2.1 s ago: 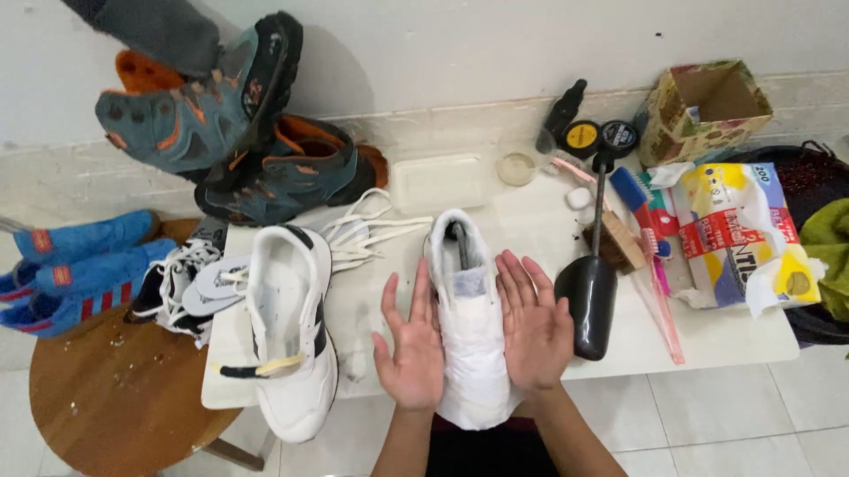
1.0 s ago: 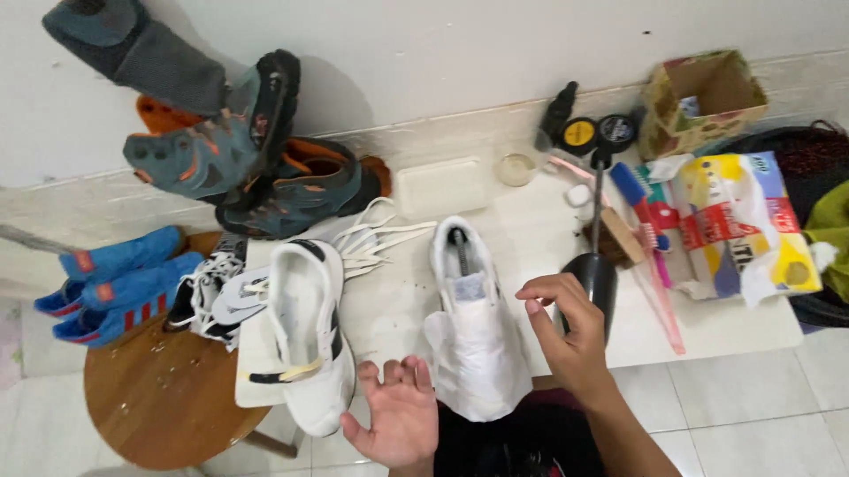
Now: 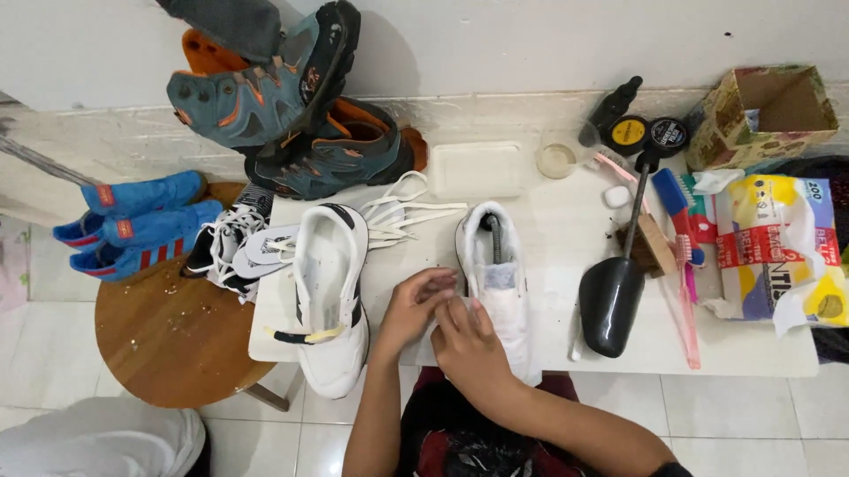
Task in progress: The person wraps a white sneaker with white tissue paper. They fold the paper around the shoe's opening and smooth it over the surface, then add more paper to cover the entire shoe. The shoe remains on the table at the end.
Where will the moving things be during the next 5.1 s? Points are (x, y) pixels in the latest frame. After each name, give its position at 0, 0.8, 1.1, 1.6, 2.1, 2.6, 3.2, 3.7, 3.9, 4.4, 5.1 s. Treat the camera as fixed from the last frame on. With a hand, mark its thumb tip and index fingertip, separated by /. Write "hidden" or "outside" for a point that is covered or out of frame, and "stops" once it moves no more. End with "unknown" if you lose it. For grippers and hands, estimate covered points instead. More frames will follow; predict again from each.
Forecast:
white tissue sheet: (504, 342) (493, 347) (501, 363) stops
white tissue sheet: (796, 258) (796, 258) (796, 258) (796, 258) (796, 258) (810, 245) (818, 256) (653, 323) (579, 309) (548, 286) (535, 328)
left hand: (453, 292)/(458, 274) (456, 295)/(453, 296) (468, 293)/(452, 279) (438, 293)/(452, 288) (441, 284)/(450, 281) (442, 280)/(447, 271) (540, 297)/(555, 286) (623, 307)/(645, 270) (559, 267)/(570, 272) (476, 271)/(472, 235) (456, 343)/(463, 335)
right hand: (446, 324)/(449, 337) (532, 338)/(516, 327) (610, 238)/(593, 231) (641, 239)/(601, 187) (640, 213)/(621, 213) (785, 223)/(786, 234) outside (735, 250)/(677, 243) (653, 319)/(663, 229) (624, 310)/(620, 304) (610, 356)/(610, 350)

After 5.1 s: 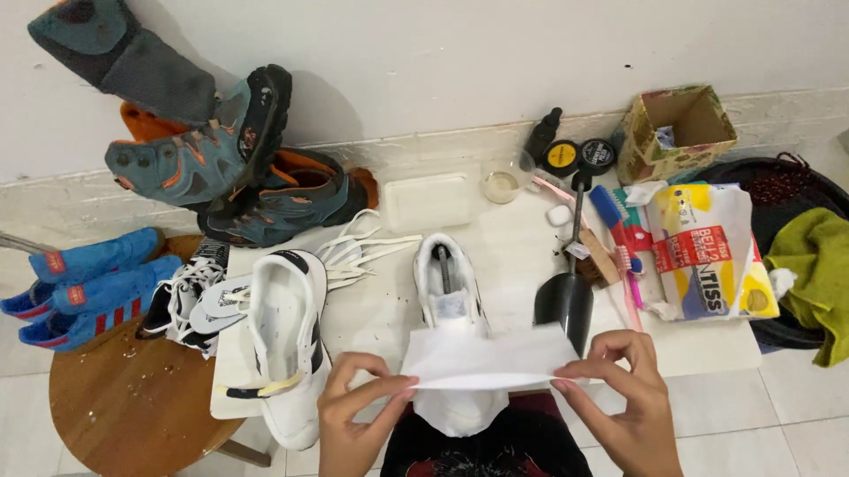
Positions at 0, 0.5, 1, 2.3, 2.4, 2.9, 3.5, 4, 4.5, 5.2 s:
white tissue sheet: (488, 358) (456, 331) stops
left hand: (409, 385)/(414, 377) (393, 302)/(400, 312) (377, 317)/(388, 338) (400, 294)/(405, 320) (403, 294)/(410, 316) (386, 303)/(390, 309) (449, 306)/(448, 298) (416, 343)/(417, 301) (412, 316)/(435, 280) (422, 357)/(406, 297)
right hand: (556, 380)/(556, 373) (519, 293)/(512, 299) (529, 286)/(522, 298) (493, 273)/(493, 300) (488, 273)/(489, 299) (495, 295)/(489, 305) (457, 296)/(458, 300) (485, 335)/(471, 285) (481, 308)/(456, 273) (487, 357)/(481, 283)

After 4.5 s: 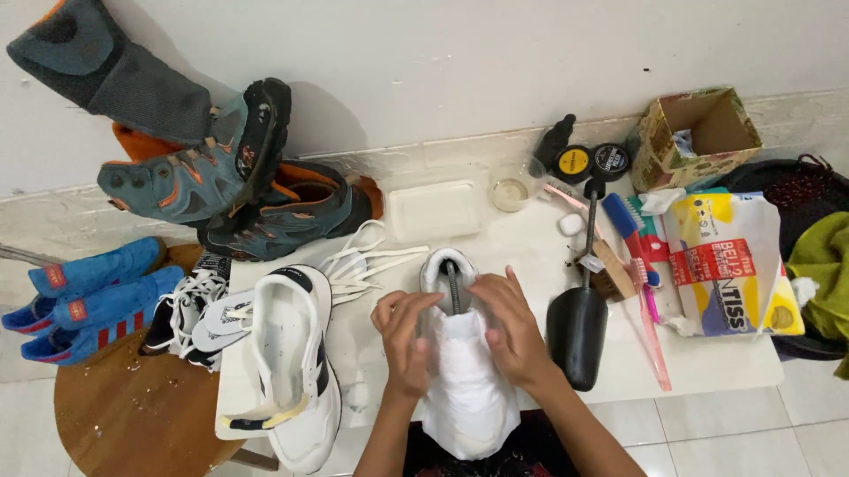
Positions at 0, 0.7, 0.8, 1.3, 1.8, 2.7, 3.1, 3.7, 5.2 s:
white sneaker with shoe tree inside: (462, 351) (460, 350) (462, 352) (464, 354) (465, 359) (470, 342) (473, 332) stops
white tissue sheet: (462, 351) (462, 350) (464, 352) (466, 353) (465, 356) (477, 330) (481, 320) stops
white tissue sheet: (760, 252) (760, 252) (760, 252) (760, 252) (760, 252) (760, 252) (760, 252) (606, 454) (491, 446)
left hand: (420, 340)/(443, 298) (431, 387)/(413, 315) (431, 394)/(419, 314) (395, 356)/(387, 313) (397, 309)/(403, 287) (424, 390)/(354, 355) (421, 395)/(356, 359) outside/(507, 434) (453, 471)/(458, 395)
right hand: (492, 332)/(465, 290) (500, 385)/(491, 300) (502, 367)/(494, 293) (555, 361)/(522, 293) (475, 316)/(469, 301) (429, 324)/(440, 321) (572, 281)/(599, 264) outside (588, 392)/(552, 393)

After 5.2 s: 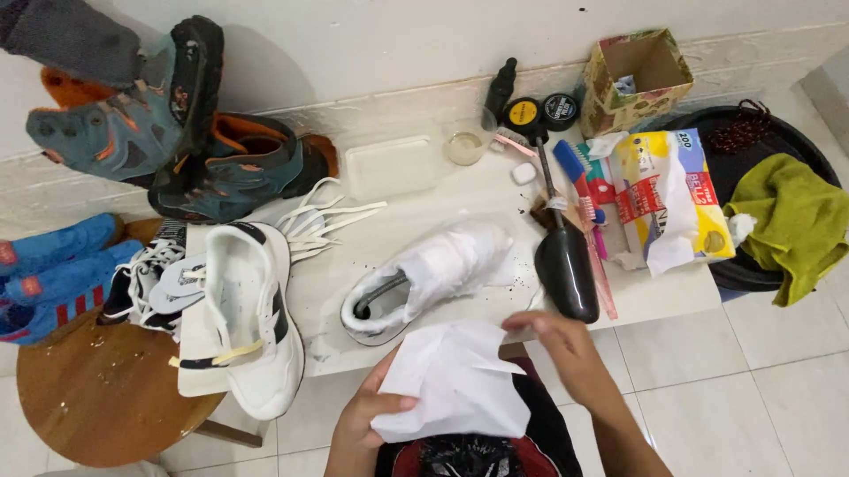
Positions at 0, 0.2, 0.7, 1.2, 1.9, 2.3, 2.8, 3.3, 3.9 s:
white tissue sheet: (451, 382) (447, 376) (430, 407) (433, 399) (430, 334) (426, 317) (428, 315) (435, 310) (441, 305)
left hand: (413, 403)/(420, 339) (398, 383)/(412, 341) (389, 396)/(402, 374) (395, 435)/(370, 376) (367, 350)/(367, 348) (368, 339)/(366, 343) (374, 332)/(373, 338) (392, 338)/(397, 343) (435, 346)/(407, 312)
right hand: (535, 319)/(505, 326) (510, 388)/(507, 317) (510, 382)/(501, 400) (499, 373)/(494, 377) (486, 288)/(480, 289) (478, 285)/(469, 287) (447, 293)/(473, 276) (464, 286)/(477, 278) (468, 313)/(464, 287)

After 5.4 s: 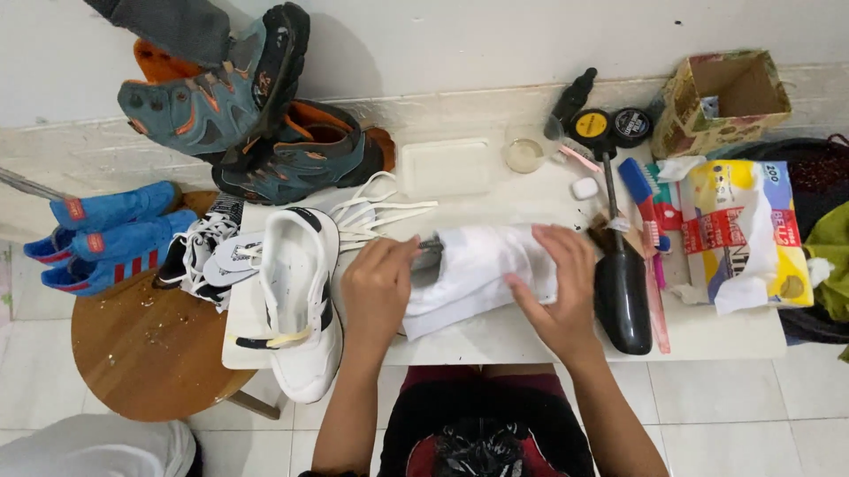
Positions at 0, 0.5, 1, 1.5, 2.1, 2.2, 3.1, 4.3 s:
white sneaker with shoe tree inside: (464, 269) (450, 245) (447, 243) (446, 242) (449, 242) (447, 241) (458, 243) (454, 241)
white tissue sheet: (464, 299) (437, 273) (432, 272) (417, 268) (423, 269) (421, 269) (427, 269) (432, 265)
left hand: (413, 248)/(418, 242) (397, 209)/(399, 203) (396, 207)/(397, 203) (399, 209)/(400, 206) (399, 208)/(400, 205) (399, 208)/(399, 206) (411, 206)/(411, 205) (407, 198)/(407, 195)
right hand: (507, 276)/(534, 235) (449, 262)/(479, 197) (454, 264)/(473, 199) (392, 280)/(416, 223) (426, 267)/(445, 208) (413, 281)/(432, 221) (420, 278)/(434, 224) (453, 261)/(447, 222)

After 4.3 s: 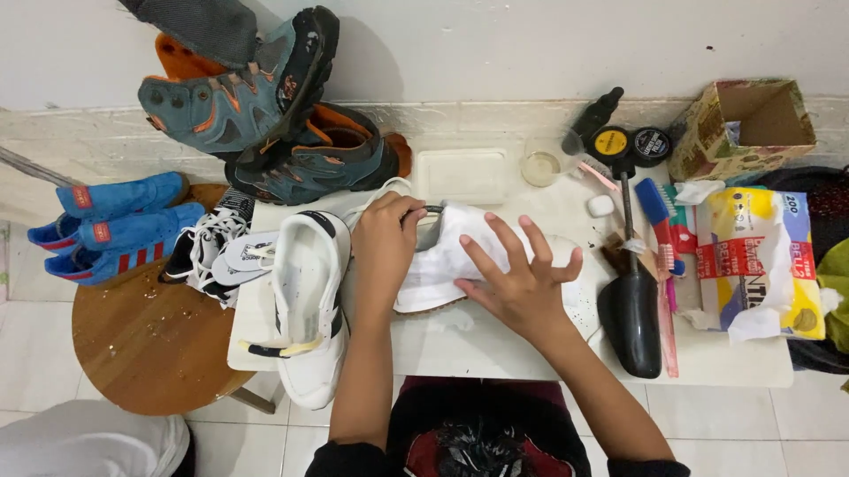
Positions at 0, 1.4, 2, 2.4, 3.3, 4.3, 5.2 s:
white sneaker with shoe tree inside: (467, 254) (475, 259) (474, 261) (474, 263) (508, 291) (466, 316) (486, 319)
white tissue sheet: (444, 278) (462, 282) (462, 285) (463, 286) (508, 305) (487, 333) hidden
white tissue sheet: (771, 281) (771, 281) (771, 281) (771, 281) (771, 281) (771, 281) (810, 266)
left hand: (422, 210)/(423, 206) (421, 214)/(424, 210) (422, 219)/(423, 215) (425, 220)/(426, 218) (451, 283)/(452, 280) (431, 355)/(433, 353) (510, 370)/(495, 360)
right hand: (465, 275)/(463, 237) (528, 282)/(571, 203) (505, 266)/(557, 186) (480, 250)/(523, 181) (712, 255)/(760, 268) (525, 316)/(539, 265) (826, 299)/(839, 281)

